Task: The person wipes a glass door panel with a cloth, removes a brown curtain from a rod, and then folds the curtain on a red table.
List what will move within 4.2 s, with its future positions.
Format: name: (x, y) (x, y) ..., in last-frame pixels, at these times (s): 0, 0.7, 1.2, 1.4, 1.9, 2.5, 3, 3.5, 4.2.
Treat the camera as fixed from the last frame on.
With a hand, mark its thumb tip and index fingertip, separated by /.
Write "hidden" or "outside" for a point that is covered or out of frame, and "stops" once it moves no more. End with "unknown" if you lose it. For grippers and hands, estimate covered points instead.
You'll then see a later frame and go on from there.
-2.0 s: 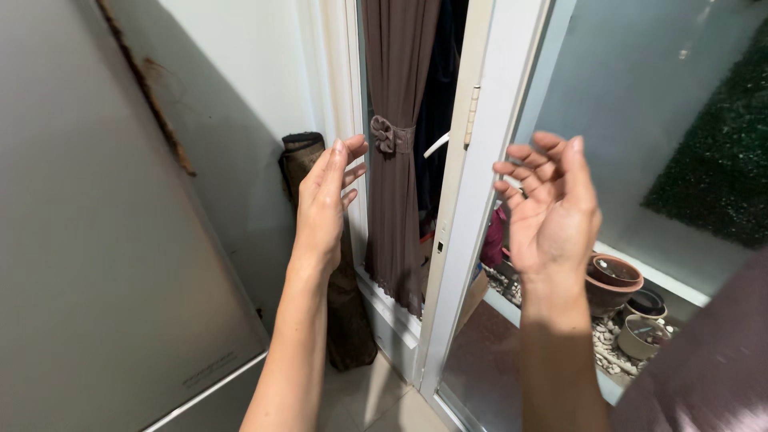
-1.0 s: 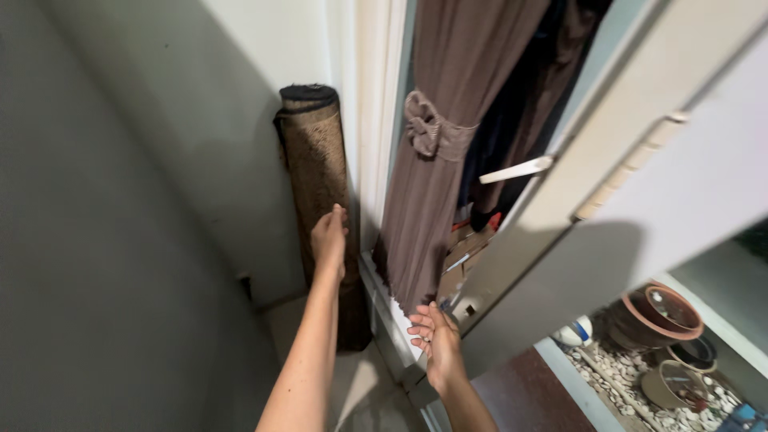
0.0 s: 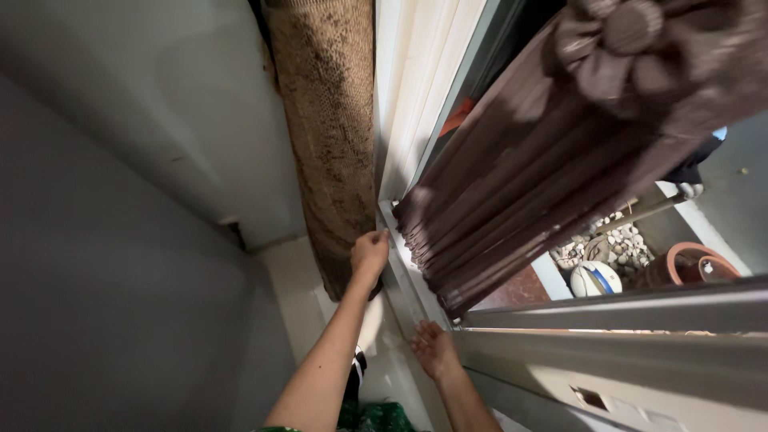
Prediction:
brown curtain with rods: (576, 138) (609, 276) (641, 342) (643, 355) (639, 376) (637, 373) (638, 384) (633, 383) (644, 378)
left hand: (385, 230)/(382, 236) (430, 259)/(424, 254) (474, 272)/(470, 268) (473, 266)/(484, 266) (467, 254)/(464, 256) (467, 247)/(463, 262) (462, 251)/(455, 249) (457, 257)/(455, 257) (472, 262)/(475, 263)
right hand: (429, 320)/(418, 320) (475, 349)/(468, 345) (497, 386)/(499, 373) (498, 392)/(497, 378) (489, 406)/(490, 389) (481, 403)/(483, 392) (472, 407)/(475, 397) (455, 402)/(456, 399) (477, 405)/(477, 396)

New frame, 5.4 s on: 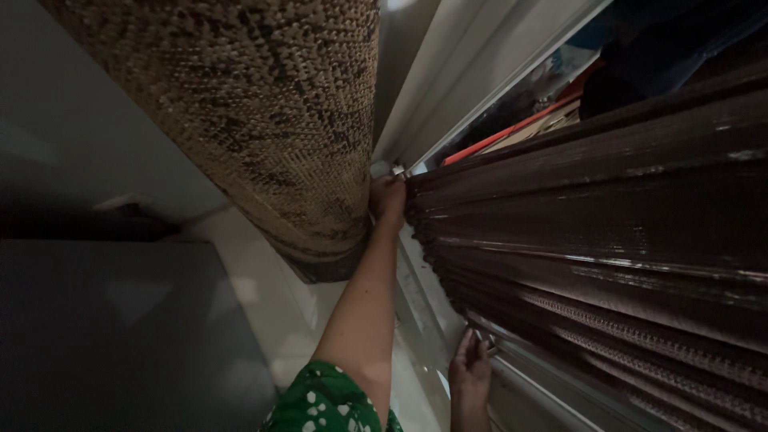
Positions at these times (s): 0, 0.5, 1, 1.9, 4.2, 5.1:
brown curtain with rods: (606, 234) (604, 235) (597, 239) (618, 261) (481, 48) outside
left hand: (401, 176)/(402, 183) (398, 181)/(399, 190) (386, 189)/(384, 196) (409, 194)/(407, 205) (168, 328)/(182, 316) outside
right hand: (488, 346)/(480, 334) (483, 339)/(474, 336) (478, 331)/(475, 322) (496, 347)/(489, 340) (335, 408)/(419, 366) unknown

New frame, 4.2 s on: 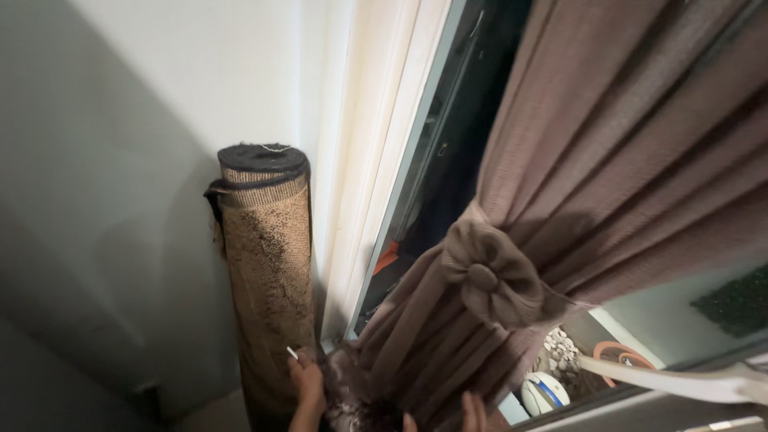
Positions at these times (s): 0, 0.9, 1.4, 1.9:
brown curtain with rods: (540, 246) (464, 197) (426, 62) outside
left hand: (300, 352)/(306, 351) (301, 227)/(315, 219) (248, 113)/(273, 111) outside
right hand: (418, 411)/(478, 398) (397, 328)/(461, 257) (396, 192)/(376, 121) outside

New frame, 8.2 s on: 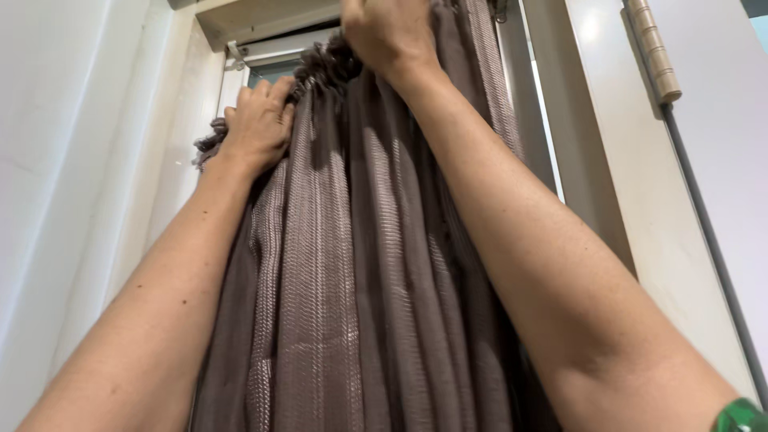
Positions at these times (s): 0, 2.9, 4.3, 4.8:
brown curtain with rods: (360, 240) outside hidden hidden
left hand: (293, 109)/(292, 83) outside unknown

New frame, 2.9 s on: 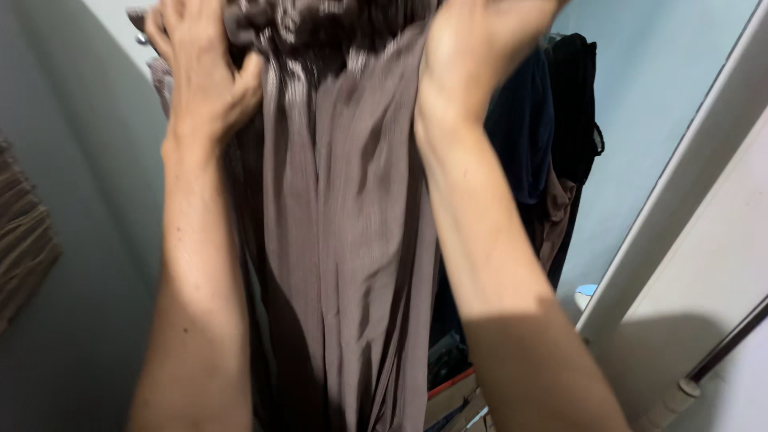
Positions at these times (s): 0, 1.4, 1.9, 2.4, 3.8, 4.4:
brown curtain with rods: (342, 204) outside outside outside hidden hidden
left hand: (241, 63)/(234, 10) (312, 356)/(321, 320) outside/(359, 403) outside unknown

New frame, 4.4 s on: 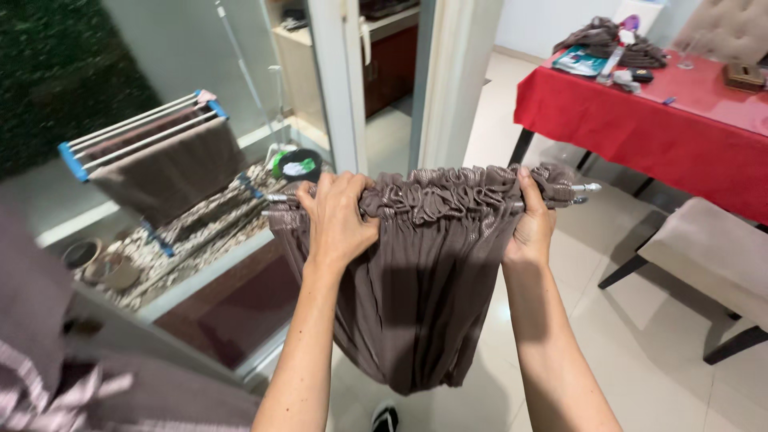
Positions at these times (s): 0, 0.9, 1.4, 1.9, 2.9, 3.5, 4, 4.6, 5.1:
brown curtain with rods: (414, 276) (485, 191) (538, 156) (541, 114) (529, 40) (531, 15) (551, 21) (570, 60) (564, 79)
left hand: (371, 218)/(368, 187) (458, 140)/(464, 124) (501, 127)/(502, 108) (517, 93)/(519, 79) (510, 41)/(505, 8) (520, 33)/(511, 11) (545, 41)/(531, 29) (553, 71)/(544, 64) (564, 84)/(557, 79)
right hand: (523, 172)/(519, 171) (605, 131)/(607, 137) (684, 95)/(724, 95) (582, 56)/(581, 52) (539, 24)/(540, 14) outside outside (596, 59)/(611, 57) (585, 94)/(609, 91)

